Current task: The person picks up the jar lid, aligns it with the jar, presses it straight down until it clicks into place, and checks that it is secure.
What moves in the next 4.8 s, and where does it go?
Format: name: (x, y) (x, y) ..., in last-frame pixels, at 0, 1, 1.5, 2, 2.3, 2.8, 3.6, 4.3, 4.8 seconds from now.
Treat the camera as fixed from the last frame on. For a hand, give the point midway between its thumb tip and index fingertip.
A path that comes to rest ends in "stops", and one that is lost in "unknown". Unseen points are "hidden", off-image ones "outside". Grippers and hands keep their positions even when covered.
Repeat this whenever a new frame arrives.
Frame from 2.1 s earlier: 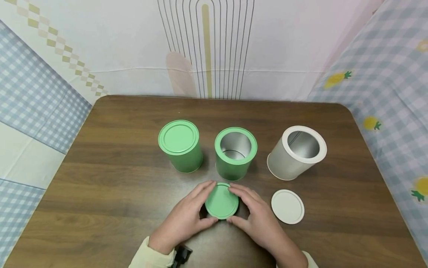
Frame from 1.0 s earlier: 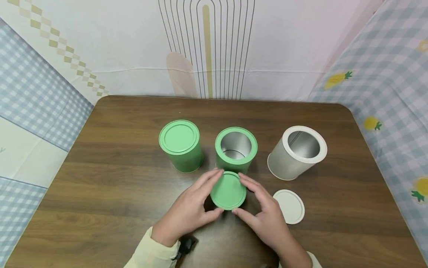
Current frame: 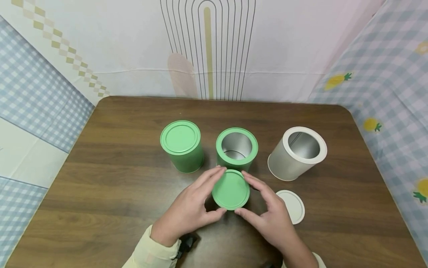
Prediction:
green round lid: (231, 189) (231, 188) (233, 185) (231, 178) (232, 172) (233, 166) (234, 157) (235, 152) (236, 149)
left hand: (227, 189) (227, 187) (229, 184) (227, 177) (227, 171) (228, 165) (229, 157) (230, 152) (232, 149)
right hand: (241, 194) (241, 193) (244, 190) (242, 182) (243, 175) (245, 168) (245, 160) (250, 154) (253, 153)

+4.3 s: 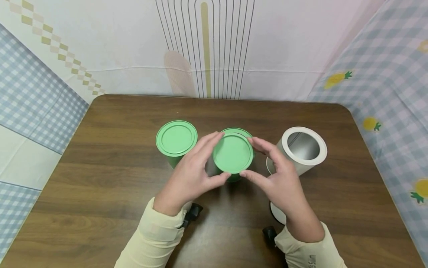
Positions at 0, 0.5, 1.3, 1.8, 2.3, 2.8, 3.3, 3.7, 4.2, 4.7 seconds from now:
green round lid: (233, 153) (234, 150) (235, 144) (235, 140) (234, 142) (235, 143) stops
left hand: (228, 154) (229, 151) (231, 146) (230, 142) (230, 143) stops
right hand: (248, 156) (251, 154) (249, 149) (247, 146) (246, 146) (246, 147) (246, 147) (246, 144) stops

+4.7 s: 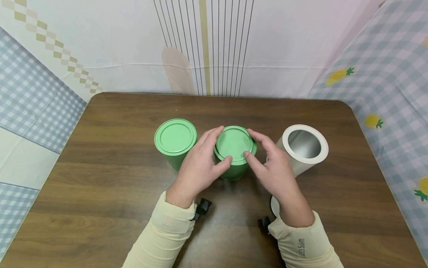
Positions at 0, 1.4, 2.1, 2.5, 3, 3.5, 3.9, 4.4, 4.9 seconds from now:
left hand: (228, 142) (226, 141) (226, 138) (230, 140) (235, 153) (239, 161) (245, 168) (250, 177) (256, 183)
right hand: (248, 142) (248, 143) (253, 142) (253, 144) (251, 151) (256, 158) (258, 164) (261, 168) (264, 171)

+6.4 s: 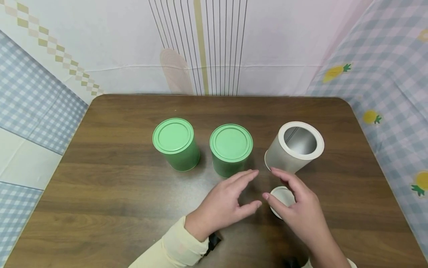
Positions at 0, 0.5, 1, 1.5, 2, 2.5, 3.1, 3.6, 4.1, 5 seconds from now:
left hand: (260, 187) (264, 191) (269, 194) (271, 197) (273, 200) (272, 200) (274, 203) (274, 203) (277, 203) (279, 205)
right hand: (268, 183) (271, 189) (275, 194) (277, 199) (278, 201) (279, 202) (280, 205) (284, 206) (290, 208) (292, 207)

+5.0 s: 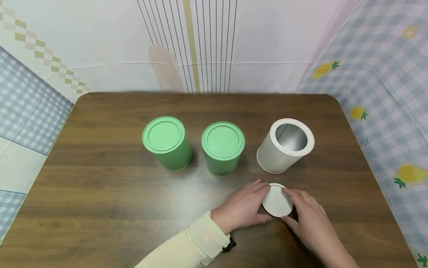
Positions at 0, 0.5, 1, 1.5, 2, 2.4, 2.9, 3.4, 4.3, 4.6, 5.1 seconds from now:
white round lid: (278, 200) (278, 198) (279, 195) (279, 192) (280, 190) (281, 188) (282, 186) (282, 184) (282, 178) (283, 177) (284, 175)
left hand: (271, 202) (272, 198) (271, 195) (271, 189) (271, 187) (272, 185) (273, 184) (272, 182) (273, 177) (274, 176) (275, 174)
right hand: (284, 203) (284, 202) (286, 200) (287, 199) (291, 196) (292, 194) (295, 191) (296, 189) (295, 185) (296, 183) (297, 181)

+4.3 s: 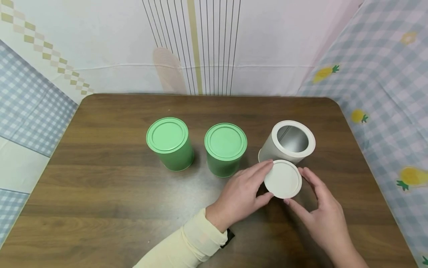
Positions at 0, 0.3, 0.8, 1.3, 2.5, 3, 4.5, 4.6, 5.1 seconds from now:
white round lid: (283, 179) (284, 177) (285, 175) (287, 175) (288, 172) (290, 167) (293, 151) (293, 150) (293, 144)
left hand: (274, 178) (275, 176) (276, 175) (278, 174) (279, 171) (281, 166) (283, 149) (283, 148) (283, 144)
right hand: (296, 186) (297, 184) (298, 182) (300, 181) (300, 179) (303, 174) (305, 157) (305, 156) (305, 150)

